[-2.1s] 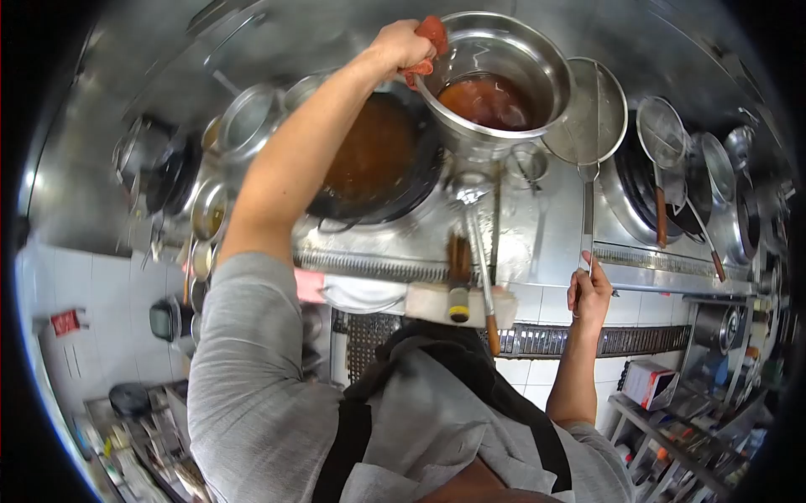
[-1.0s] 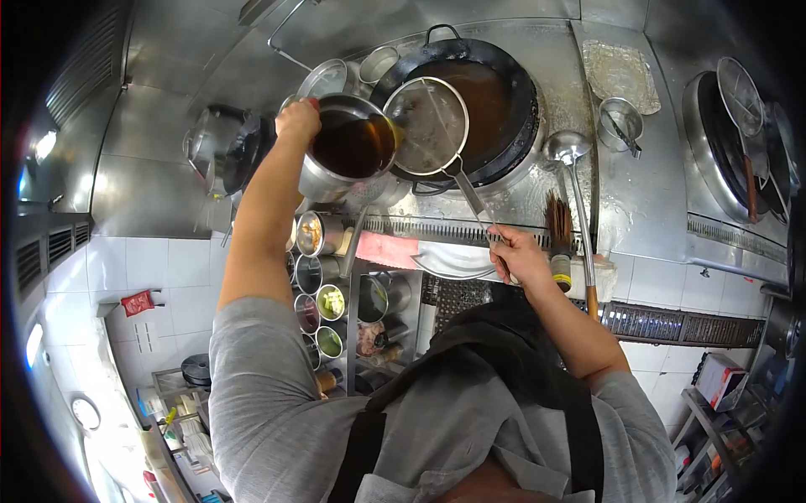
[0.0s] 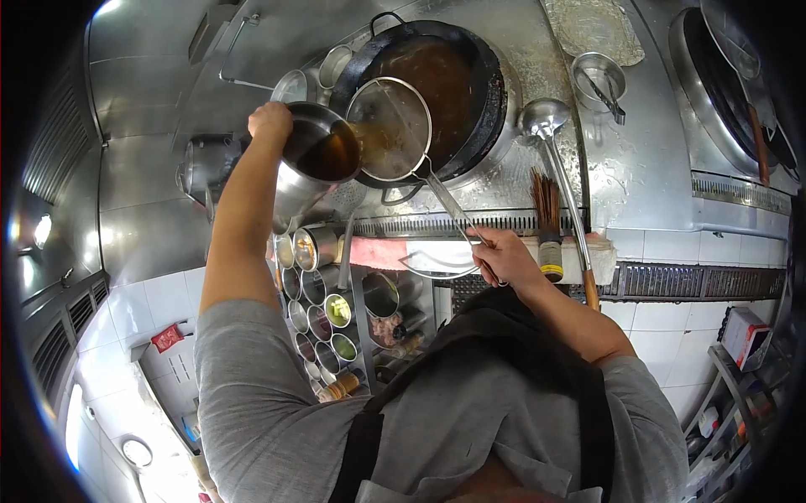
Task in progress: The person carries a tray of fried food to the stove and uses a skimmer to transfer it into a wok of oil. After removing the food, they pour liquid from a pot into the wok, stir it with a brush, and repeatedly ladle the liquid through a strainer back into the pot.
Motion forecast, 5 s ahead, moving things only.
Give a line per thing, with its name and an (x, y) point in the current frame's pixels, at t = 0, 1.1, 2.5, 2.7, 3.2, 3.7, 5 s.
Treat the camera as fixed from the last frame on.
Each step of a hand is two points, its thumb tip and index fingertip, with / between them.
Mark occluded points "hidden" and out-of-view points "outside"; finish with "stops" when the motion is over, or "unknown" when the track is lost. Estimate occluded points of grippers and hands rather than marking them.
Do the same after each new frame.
stainless steel pot: (311, 151) (325, 145) (323, 241) (307, 231) (310, 194) (315, 187) (318, 191)
red-orange cloth: hidden hidden (298, 275) (295, 270) (297, 227) (298, 224) (305, 224)
fine mesh strainer with wire handle: (388, 128) (388, 128) (429, 90) (402, 93) stops
long steel ladle with wooden grip: (564, 189) (564, 189) (564, 189) (564, 189) (585, 164) (307, 70) (294, 179)
left hand: (281, 111)/(277, 111) (300, 105)/(295, 101) (304, 278)/(297, 274) (300, 270)/(294, 265) (299, 224)/(297, 222) (288, 219)/(296, 224) (302, 222)/(299, 228)
right hand: (478, 251)/(466, 237) (482, 247)/(470, 232) (484, 185)/(492, 180) (584, 240)/(601, 229) (605, 291)/(609, 284) (355, 174)/(341, 139) (293, 229)/(307, 207)

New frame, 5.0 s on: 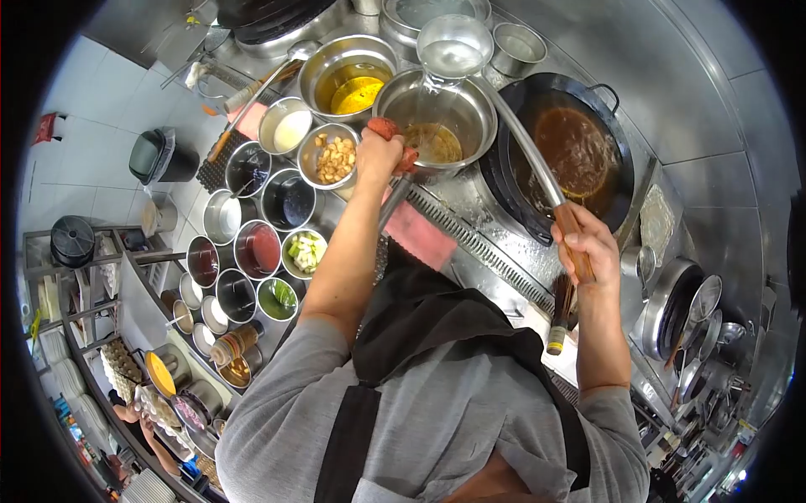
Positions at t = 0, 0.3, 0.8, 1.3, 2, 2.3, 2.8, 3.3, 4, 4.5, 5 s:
red-orange cloth: (393, 141) (393, 139) (394, 142) (393, 142) (364, 152) (336, 216) (354, 214) (368, 107) (384, 143) (385, 141) (385, 137)
long steel ladle with wooden grip: (514, 130) (519, 134) (460, 12) (469, 33) (566, 104) (673, 189) (616, 300) (593, 307) stops
bamboo wok brush: (560, 316) (560, 316) (560, 316) (560, 316) (560, 316) (560, 316) (560, 316) (561, 311) (462, 166) (429, 157) (425, 167)
left hand: (399, 138)/(371, 134) (399, 137)/(371, 135) (402, 135)/(375, 136) (402, 136)/(378, 133) (376, 140)/(365, 128) (344, 209)/(344, 196) (365, 206)/(358, 190) (381, 98)/(366, 105) (393, 155)/(371, 143) stops
right hand: (577, 238)/(556, 205) (568, 268)/(571, 226) (489, 62)/(494, 50) (510, 76)/(500, 72) (590, 218)/(591, 182) (653, 240)/(658, 226) (580, 339)/(593, 328) (554, 340)/(571, 329) (484, 203)/(490, 172) (431, 171)/(429, 156) (441, 177)/(442, 176)

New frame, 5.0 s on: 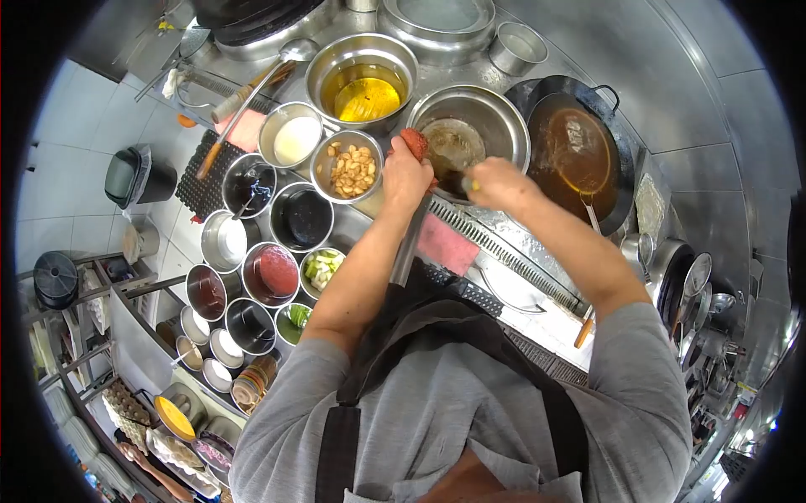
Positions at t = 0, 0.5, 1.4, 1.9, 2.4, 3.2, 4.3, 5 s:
stainless steel pot: (467, 141) (464, 139) (469, 138) (464, 141) (469, 144) (473, 138) (471, 141) (502, 145)
red-orange cloth: (414, 146) (412, 143) (429, 104) (413, 124) (423, 123) (433, 104) (433, 105) (461, 90)
bamboo wok brush: (456, 176) (463, 172) (441, 137) (452, 123) (458, 114) (441, 160) (454, 170) (589, 325)
left hand: (423, 160)/(403, 147) (419, 157)/(399, 144) (420, 117)/(418, 93) (423, 137)/(399, 126) (423, 142)/(407, 128) (425, 121)/(416, 103) (426, 123)/(416, 103) (461, 107)/(446, 84)
right hand: (480, 188)/(479, 187) (491, 175)/(490, 175) (461, 148)/(462, 149) (479, 135)/(476, 133) (482, 132)/(479, 130) (458, 164)/(457, 157) (474, 175)/(471, 168) (599, 355)/(600, 341)

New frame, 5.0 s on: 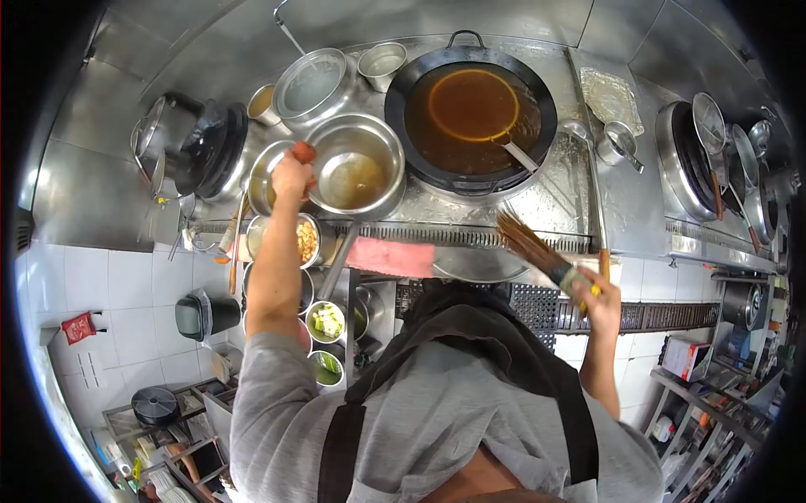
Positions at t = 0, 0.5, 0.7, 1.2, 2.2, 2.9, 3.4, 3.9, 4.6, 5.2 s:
stainless steel pot: (354, 165) (316, 87) (302, 85) (299, 93) (296, 94) (297, 92) (298, 92) (299, 88) (315, 97) outside
red-orange cloth: (304, 155) (279, 67) (286, 60) (304, 68) (343, 87) (343, 85) (346, 87) (277, 60) (304, 75) outside
bamboo wok brush: (547, 259) (580, 263) (575, 265) (575, 272) (575, 272) (570, 272) (568, 274) (576, 271) (578, 260) (574, 230)
left hand: (308, 165)/(294, 158) (273, 78)/(267, 69) (279, 65)/(276, 59) (296, 67)/(294, 63) (336, 89)/(334, 85) (334, 86)/(335, 82) (339, 88)/(338, 85) (272, 65)/(274, 56) (297, 81)/(300, 70) outside
right hand: (577, 286)/(579, 269) (592, 281)/(601, 272) (585, 283)/(595, 278) (585, 290)/(594, 283) (586, 293)/(595, 285) (580, 291)/(589, 283) (580, 292)/(589, 286) (588, 289)/(595, 283) (590, 271)/(597, 265) (586, 257)/(592, 242)

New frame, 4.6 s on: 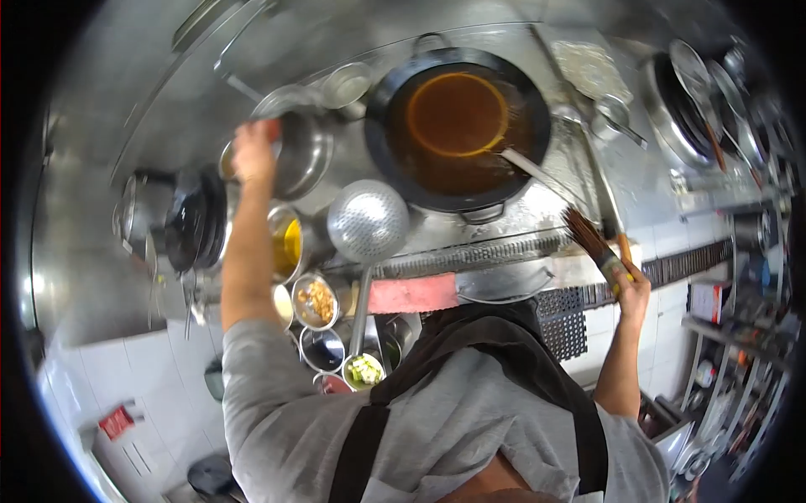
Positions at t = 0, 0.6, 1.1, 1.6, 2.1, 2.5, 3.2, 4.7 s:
stainless steel pot: (287, 153) outside (608, 48) stops
red-orange cloth: (268, 131) outside (587, 33) (579, 26) (415, 277) (426, 285) (418, 279) (420, 288)
fine mesh strainer with wire handle: (457, 114) (457, 114) (457, 114) (457, 114) (459, 114) (440, 103) hidden (607, 31)
bamboo wok brush: (600, 253) (589, 219) stops
left hand: (262, 139)/(262, 127) outside (592, 37)/(581, 30) (589, 14)/(580, 19) (428, 272)/(411, 260) (438, 290)/(418, 281) (431, 284)/(411, 282) (491, 282)/(482, 267)
right hand: (616, 268)/(621, 258) (608, 250)/(611, 233) (666, 281)/(666, 272) (666, 249)/(664, 240) (589, 196)/(584, 181) (535, 191)/(529, 182) (630, 126)/(619, 105) (627, 258)/(631, 250)

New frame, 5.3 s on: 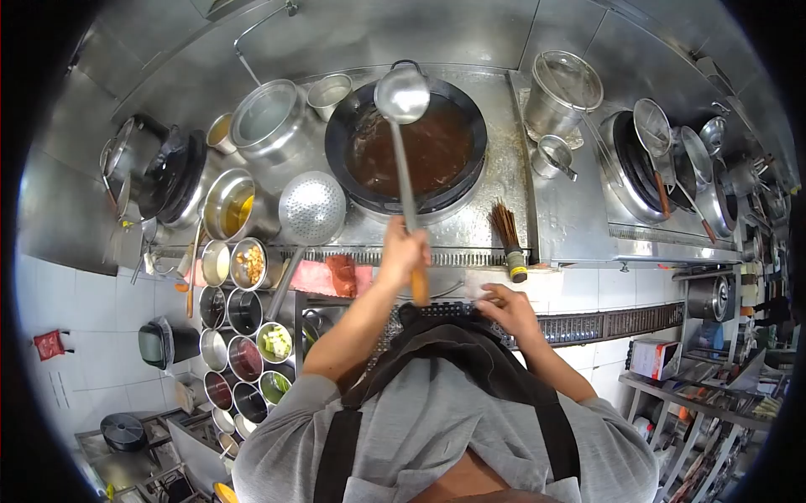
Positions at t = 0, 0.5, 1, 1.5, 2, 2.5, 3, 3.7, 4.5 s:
fine mesh strainer with wire handle: (568, 79) (568, 79) (568, 79) (568, 79) (568, 79) (568, 79) (552, 81) (566, 84) (565, 81)
long steel ladle with wooden grip: (404, 170) (378, 160) (424, 161) (476, 111) (549, 72) (536, 70) (395, 150) (429, 162) (498, 78)
left hand: (425, 234)/(416, 224) (406, 197)/(401, 199) (450, 169)/(453, 173) (511, 110)/(518, 122) (573, 76)/(571, 82) (556, 104)/(548, 99) (427, 194)/(416, 186) (457, 168)/(460, 173) (529, 76)/(532, 90)
right hand: (479, 306)/(483, 289) (590, 350)/(593, 360) (581, 324)/(582, 328) (579, 327)/(578, 331) (586, 343)/(584, 348) (610, 160)/(623, 149) (645, 165)/(641, 153) (655, 156)/(658, 151) (653, 157)/(655, 151)

